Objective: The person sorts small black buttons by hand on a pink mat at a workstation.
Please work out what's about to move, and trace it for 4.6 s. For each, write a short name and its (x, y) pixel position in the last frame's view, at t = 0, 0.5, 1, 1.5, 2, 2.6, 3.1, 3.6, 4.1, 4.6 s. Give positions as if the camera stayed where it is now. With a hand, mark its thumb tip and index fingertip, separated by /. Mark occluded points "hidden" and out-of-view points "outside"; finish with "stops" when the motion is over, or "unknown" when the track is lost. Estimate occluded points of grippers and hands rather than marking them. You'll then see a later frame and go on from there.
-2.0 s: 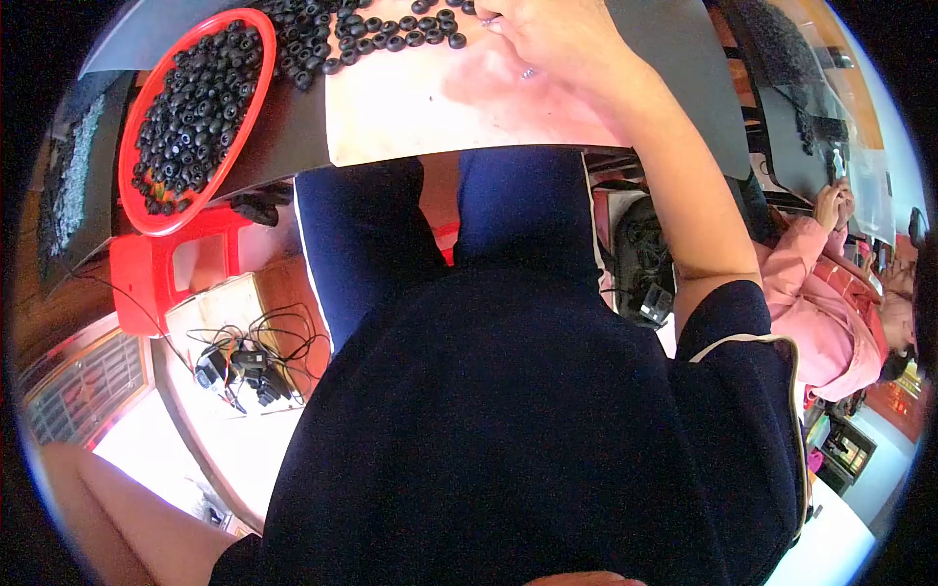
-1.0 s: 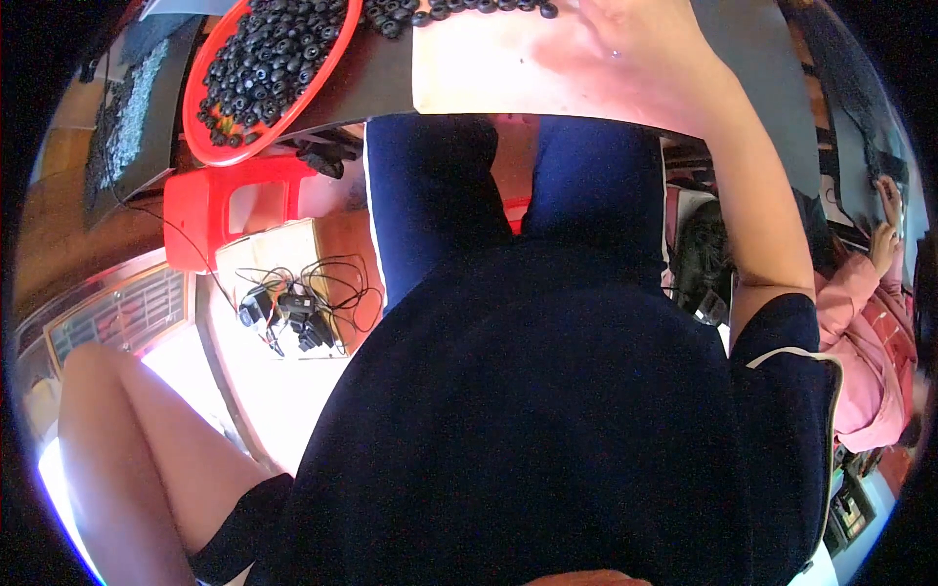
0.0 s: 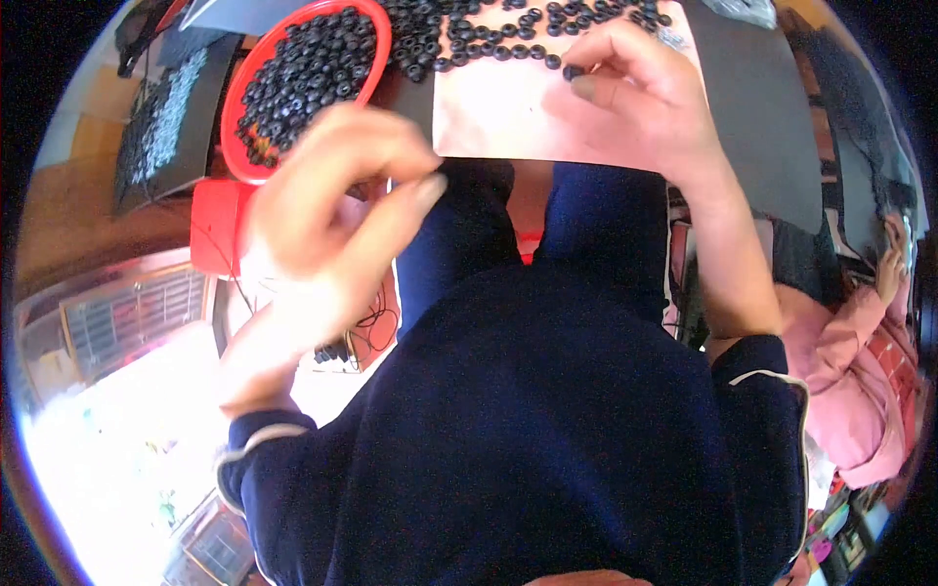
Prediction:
round black button: (573, 72) (530, 85) (535, 77) (550, 71) (545, 76) (570, 62) (591, 98) stops
round black button: hidden hidden hidden hidden hidden hidden hidden hidden (528, 27) (531, 72)
left hand: (438, 169)/(439, 153) (511, 80)/(525, 79) (515, 73)/(528, 74) (510, 75)/(544, 81) (525, 78)/(540, 92) (516, 70)/(538, 65) (554, 97)/(561, 71) (513, 107)/(521, 92) (486, 70)/(511, 58) (504, 66)/(532, 74)
right hand: (569, 86)/(567, 69) (541, 93)/(526, 67) (540, 88)/(523, 57) (569, 84)/(547, 56) (567, 87)/(538, 60) (588, 75)/(568, 52) (573, 29)/(558, 19) (550, 29)/(531, 22) (534, 45)/(513, 21) (535, 86)/(514, 56)

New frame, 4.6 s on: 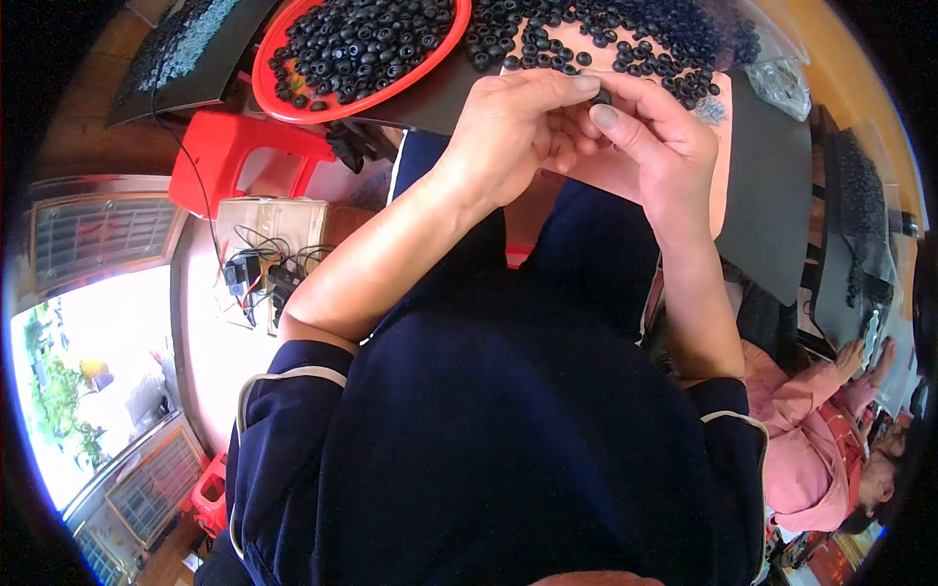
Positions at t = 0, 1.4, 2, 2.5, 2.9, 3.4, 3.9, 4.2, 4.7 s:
round black button: (601, 98) (614, 119) (628, 116) hidden hidden hidden (706, 177) (669, 178) (604, 165)
left hand: (580, 84)/(598, 99) (600, 116)/(613, 131) (609, 122)/(610, 131) (614, 141)/(609, 149) (620, 165)/(618, 160) (609, 194)/(609, 195) (583, 108)/(577, 99) (586, 128)/(592, 108) (589, 181)/(606, 149)
right hand: (601, 112)/(592, 78) (623, 114)/(619, 117) (632, 123)/(629, 123) (640, 143)/(635, 142) (636, 163)/(630, 160) (624, 198)/(629, 182) (719, 176)/(689, 173) (686, 181)/(654, 178) (627, 164)/(594, 177)

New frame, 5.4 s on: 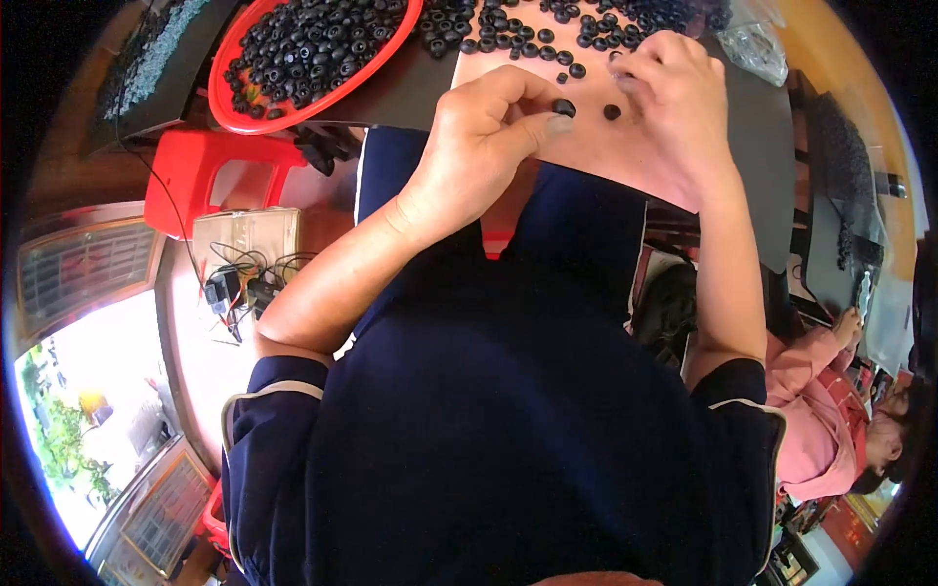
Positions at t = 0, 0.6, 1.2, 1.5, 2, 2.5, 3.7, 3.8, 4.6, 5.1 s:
round black button: (563, 108) (563, 104) (562, 114) (563, 113) (562, 112) (562, 106) (522, 68) (511, 53) (539, 14) (500, 12)
tiny black button insert: (561, 78) (561, 78) (561, 78) (561, 78) (561, 78) (561, 78) (560, 75) (568, 73) (507, 121) hidden
left hand: (558, 125)/(557, 107) (564, 116)/(558, 108) (561, 128)/(555, 116) (563, 128)/(555, 118) (563, 125)/(555, 119) (559, 119)/(555, 112) (517, 71)/(524, 78) (501, 54)/(510, 61) (519, 14)/(537, 22) (466, 11)/(492, 12)
right hand: (630, 74)/(624, 62) (625, 76)/(620, 67) (636, 84)/(632, 75) (634, 68)/(633, 62) (623, 71)/(624, 63) (627, 74)/(636, 70) (577, 81)/(567, 60) (582, 73)/(569, 56) (516, 137)/(518, 117) (480, 115)/(475, 111)

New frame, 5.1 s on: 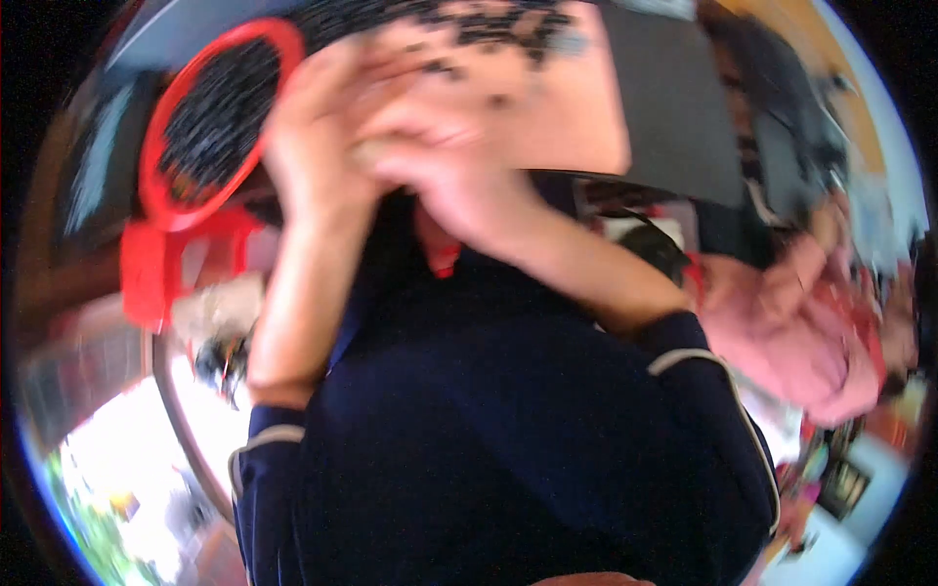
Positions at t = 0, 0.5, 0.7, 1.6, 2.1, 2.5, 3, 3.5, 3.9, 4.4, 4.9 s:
round black button: (366, 48) (338, 59) (347, 62) (433, 104) (443, 112) (447, 110) (399, 117) (397, 117) (422, 122) hidden hidden
left hand: (338, 57)/(365, 49) (322, 70)/(357, 61) (332, 73)/(365, 67) (430, 109)/(433, 110) (437, 119)/(443, 116) (439, 120)/(443, 118) (381, 118)/(395, 108) (381, 120)/(394, 112) (410, 124)/(415, 121) (376, 123)/(386, 111) (336, 108)/(354, 92)
right hand: (368, 154)/(363, 151) (368, 167)/(371, 159) (377, 177)/(380, 165) (443, 86)/(430, 86) (457, 98)/(445, 87) (460, 98)/(446, 89) (403, 110)/(411, 109) (403, 107)/(405, 101) (421, 133)/(428, 105) (395, 154)/(386, 115) (366, 122)/(388, 105)

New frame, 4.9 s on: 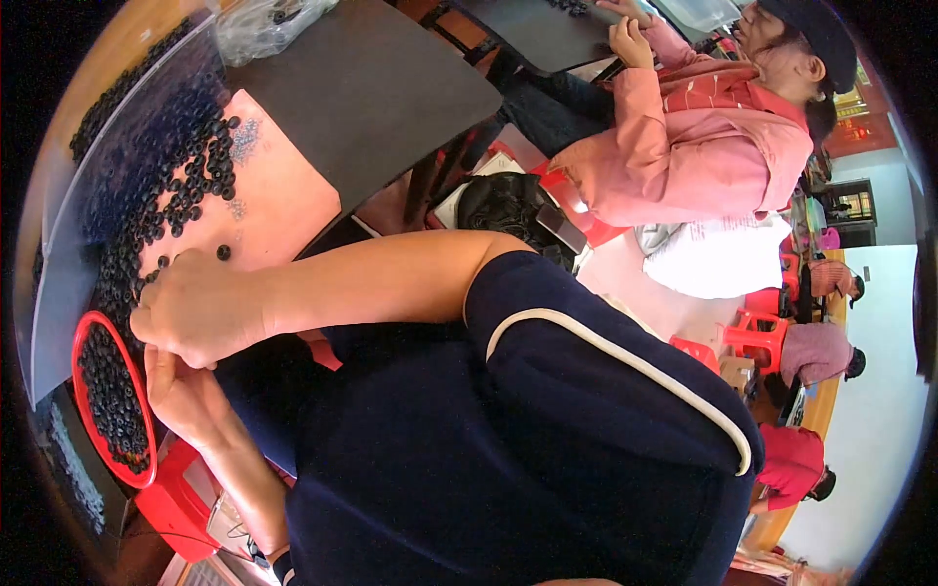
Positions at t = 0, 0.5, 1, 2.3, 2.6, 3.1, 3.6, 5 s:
round black button: (224, 252) hidden hidden (228, 271) (219, 266) (218, 272) stops
left hand: (162, 343)/(162, 321) (85, 414)/(80, 403) (158, 356)/(149, 350) (200, 305)/(217, 292) (195, 301)/(210, 285) (196, 306)/(211, 292) stops
right hand: (171, 351)/(170, 330) (210, 269)/(202, 263) (232, 239)/(217, 238) (237, 252)/(221, 249) (261, 212)/(246, 214) (229, 202)/(213, 204) (252, 217)/(242, 219) (199, 293)/(174, 283)

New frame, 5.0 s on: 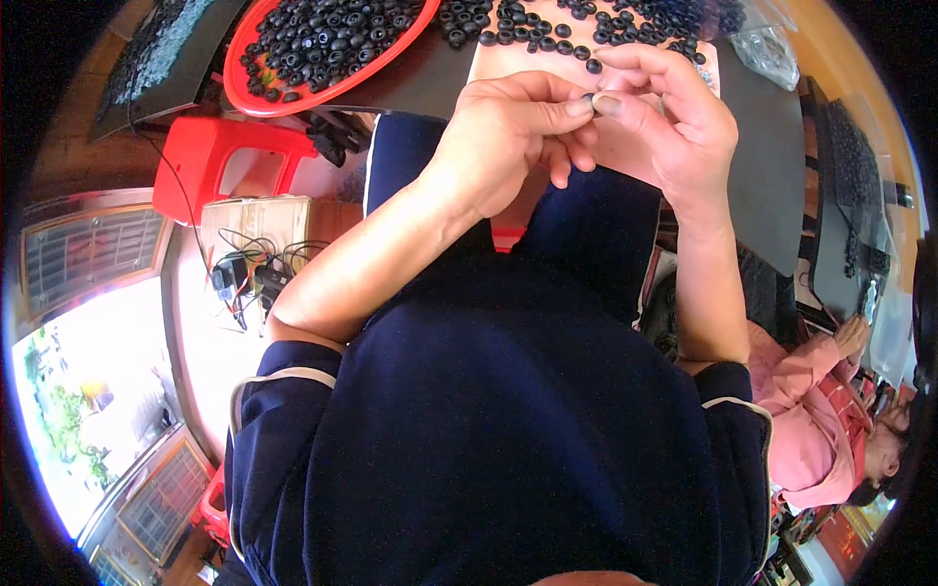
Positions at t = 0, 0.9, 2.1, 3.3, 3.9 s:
round black button: (591, 103) (550, 91) outside outside (487, 9)
left hand: (581, 99)/(589, 111) (538, 89)/(550, 98) (386, 5)/(427, 0) outside (469, 15)/(495, 17)
right hand: (605, 100)/(605, 66) (557, 55)/(539, 41) (519, 47)/(513, 37) (452, 91)/(453, 87) (467, 114)/(484, 108)

